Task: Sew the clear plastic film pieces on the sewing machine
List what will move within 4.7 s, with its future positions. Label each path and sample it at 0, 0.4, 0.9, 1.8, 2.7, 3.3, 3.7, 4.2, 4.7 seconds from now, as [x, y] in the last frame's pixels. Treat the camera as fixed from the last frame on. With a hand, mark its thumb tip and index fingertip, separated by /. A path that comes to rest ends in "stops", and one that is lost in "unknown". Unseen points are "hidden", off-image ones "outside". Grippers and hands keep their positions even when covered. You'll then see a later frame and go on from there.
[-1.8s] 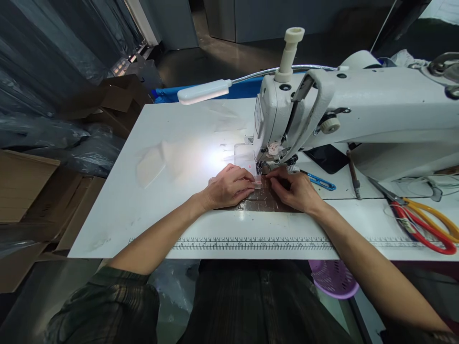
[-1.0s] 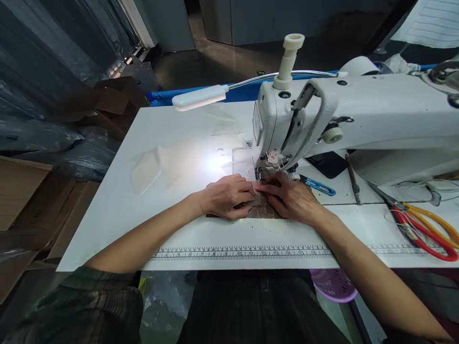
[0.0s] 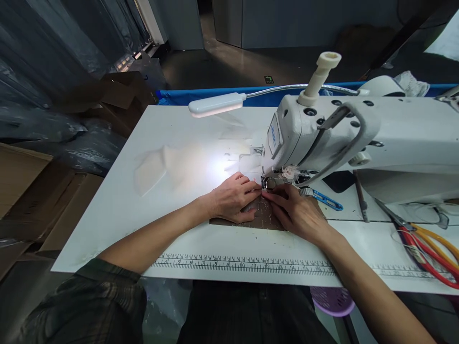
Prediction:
clear plastic film piece: [257, 198] [254, 196] [253, 193] [251, 181] [237, 138] hidden hidden hidden hidden
left hand: [255, 209]/[261, 198] [256, 208]/[260, 192] [257, 206]/[259, 187] [259, 192]/[264, 175] [243, 145]/[247, 138] [230, 146]/[230, 148] [229, 150]/[228, 132] [231, 153]/[232, 145] [194, 177]/[186, 182]
right hand: [273, 204]/[262, 196] [282, 200]/[270, 188] unknown

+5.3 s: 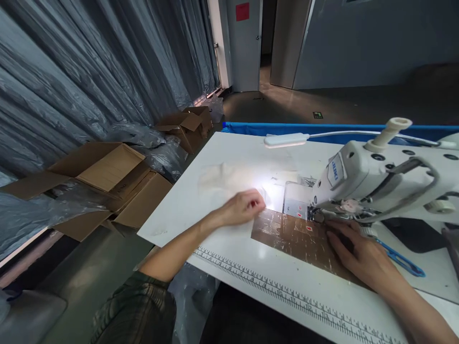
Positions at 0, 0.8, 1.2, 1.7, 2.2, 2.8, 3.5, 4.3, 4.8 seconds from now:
clear plastic film piece: [261, 199] [292, 227] [316, 241] [322, 243] [320, 240] [311, 228] [309, 234] [313, 241] [286, 230]
left hand: [264, 208]/[262, 217] [268, 214]/[261, 214] [246, 181]/[253, 172] [298, 267]/[300, 247] [304, 245]/[306, 215] [290, 206]/[288, 211] [293, 211]/[282, 209] [290, 240]/[289, 235] [288, 237]/[283, 217]
right hand: [329, 235]/[323, 224] [332, 257]/[332, 249] [347, 259]/[353, 257] [345, 238]/[356, 245] unknown

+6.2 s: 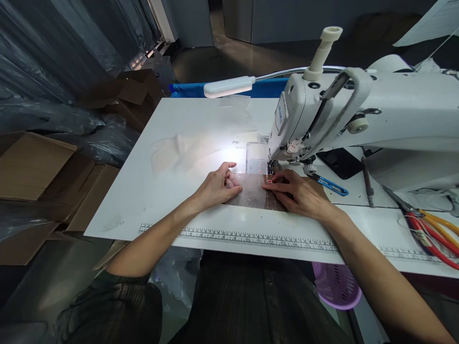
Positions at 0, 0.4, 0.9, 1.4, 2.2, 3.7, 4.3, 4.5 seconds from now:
left hand: [242, 190]/[239, 168] [243, 188]/[239, 168] [259, 186]/[260, 185] [265, 180]/[266, 171] stops
right hand: [275, 194]/[262, 189] [277, 205]/[262, 202] [276, 205]/[262, 201] [277, 195]/[265, 188] stops

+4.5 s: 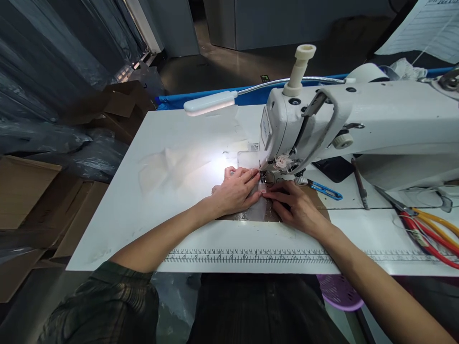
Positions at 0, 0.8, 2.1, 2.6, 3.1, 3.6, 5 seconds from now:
left hand: [261, 194]/[261, 179] [262, 201]/[262, 195] [259, 210]/[259, 207] [258, 205]/[257, 206] [260, 203]/[257, 204] [260, 200]/[255, 204] [259, 210]/[259, 210]
right hand: [274, 203]/[260, 196] [273, 202]/[261, 194] [282, 188]/[275, 188] [275, 197]/[264, 187] [276, 204]/[264, 196] [271, 213]/[261, 200] [273, 197]/[263, 189]

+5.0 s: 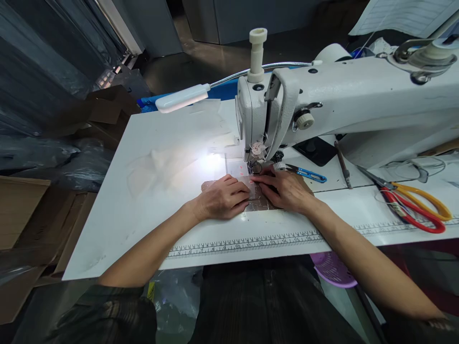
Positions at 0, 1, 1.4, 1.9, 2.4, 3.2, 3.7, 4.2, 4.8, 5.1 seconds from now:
clear plastic film piece: [248, 190] [242, 188] [241, 187] [240, 184] [240, 183] [239, 180] [237, 176] [215, 124] hidden hidden
left hand: [247, 201]/[248, 201] [246, 199]/[248, 187] [245, 196]/[249, 181] [244, 192]/[248, 177] [245, 193]/[248, 175] [247, 190]/[250, 160] [247, 192]/[249, 168] [227, 121]/[226, 124] [223, 146]/[223, 137] [191, 168]/[193, 162]
right hand: [261, 187]/[251, 180] [259, 187]/[251, 178] [259, 187]/[250, 179] [269, 177]/[264, 178] [273, 170]/[269, 175] [274, 178]/[269, 178] [271, 183]/[261, 173] stops

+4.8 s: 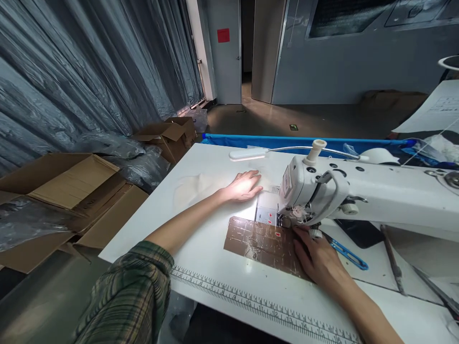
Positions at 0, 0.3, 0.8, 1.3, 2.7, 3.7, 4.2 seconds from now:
clear plastic film piece: hidden hidden hidden hidden [206, 193] [260, 242] [263, 242]
left hand: [261, 189]/[261, 181] [229, 198]/[231, 194] [253, 216]/[255, 212] [248, 179]/[249, 182] [201, 192]/[205, 194] [250, 222]/[254, 217] outside/[281, 341]
right hand: [298, 242]/[291, 232] [296, 242]/[291, 228] [297, 241]/[293, 230] [297, 242]/[291, 229] [296, 245]/[293, 230] [277, 281]/[265, 249] [288, 274]/[273, 243]

